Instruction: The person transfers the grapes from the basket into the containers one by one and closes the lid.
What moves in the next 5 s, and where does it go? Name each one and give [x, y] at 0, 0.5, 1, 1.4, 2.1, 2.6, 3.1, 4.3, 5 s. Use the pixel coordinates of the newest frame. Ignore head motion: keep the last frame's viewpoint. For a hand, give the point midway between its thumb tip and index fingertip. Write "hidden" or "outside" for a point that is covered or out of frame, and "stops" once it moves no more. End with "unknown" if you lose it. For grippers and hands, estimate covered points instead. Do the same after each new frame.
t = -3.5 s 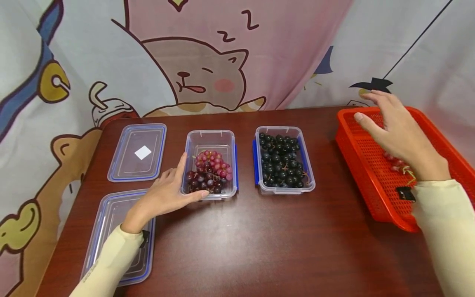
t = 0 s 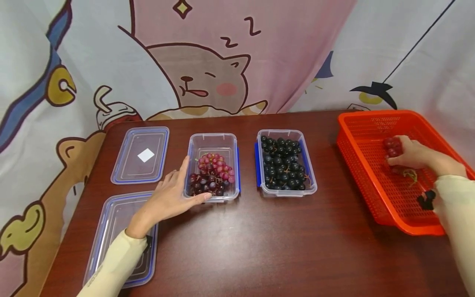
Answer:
bunch of red grapes: [394, 150] [394, 148] [394, 146] [394, 144] [393, 136] [387, 123] [380, 111] [328, 105] [292, 108]

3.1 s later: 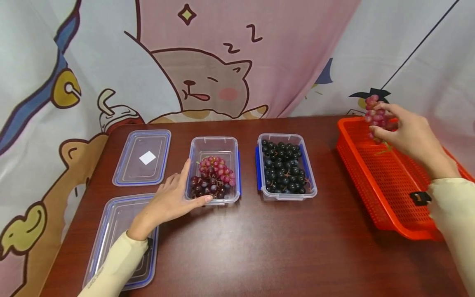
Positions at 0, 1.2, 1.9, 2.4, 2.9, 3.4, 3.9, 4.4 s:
bunch of red grapes: [379, 116] [329, 109] [294, 111] [271, 115] [248, 120] [230, 129] [215, 135] [208, 143]
right hand: [381, 118] [332, 115] [301, 118] [278, 123] [256, 127] [237, 135] [224, 139] [216, 147]

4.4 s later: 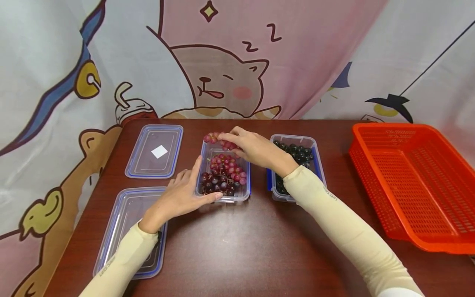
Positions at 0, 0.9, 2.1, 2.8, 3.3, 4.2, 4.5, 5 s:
bunch of red grapes: [222, 141] [215, 151] [227, 152] stops
right hand: [229, 145] [221, 152] [219, 165] [223, 171] [226, 177] [240, 175] stops

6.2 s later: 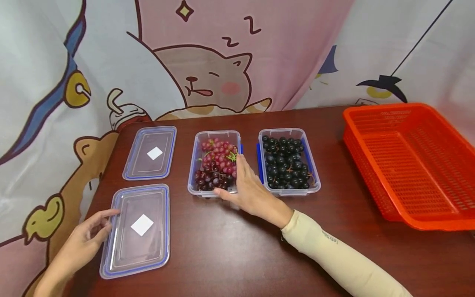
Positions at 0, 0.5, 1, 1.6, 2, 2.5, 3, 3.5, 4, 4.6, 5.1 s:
clear plastic lid with blue rim: [138, 229] [138, 224] [141, 208] [153, 186] [164, 178] [176, 171] [189, 167] [198, 164] [202, 161] [205, 152] [206, 137]
left hand: [120, 221] [120, 213] [121, 201] [135, 178] [146, 167] [160, 160] [174, 155] [182, 151] [187, 150] [186, 147] [183, 136]

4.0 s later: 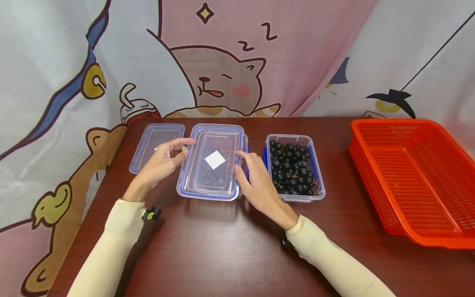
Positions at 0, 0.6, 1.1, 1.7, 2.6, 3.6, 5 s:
clear plastic lid with blue rim: [212, 161] [217, 152] [219, 137] [218, 146] [219, 160] [223, 162] [223, 162]
left hand: [197, 149] [196, 146] [194, 135] [194, 141] [206, 163] stops
right hand: [240, 159] [251, 148] [252, 147] [255, 147] [243, 161] [248, 168] [246, 173]

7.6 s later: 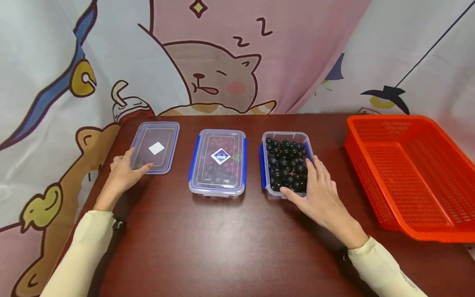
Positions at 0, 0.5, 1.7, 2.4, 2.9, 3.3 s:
clear plastic lid with blue rim: [154, 148] [154, 148] [158, 146] [167, 135] [188, 135] [204, 134]
left hand: [146, 157] [138, 160] [135, 152] [144, 140] [164, 138] [180, 140]

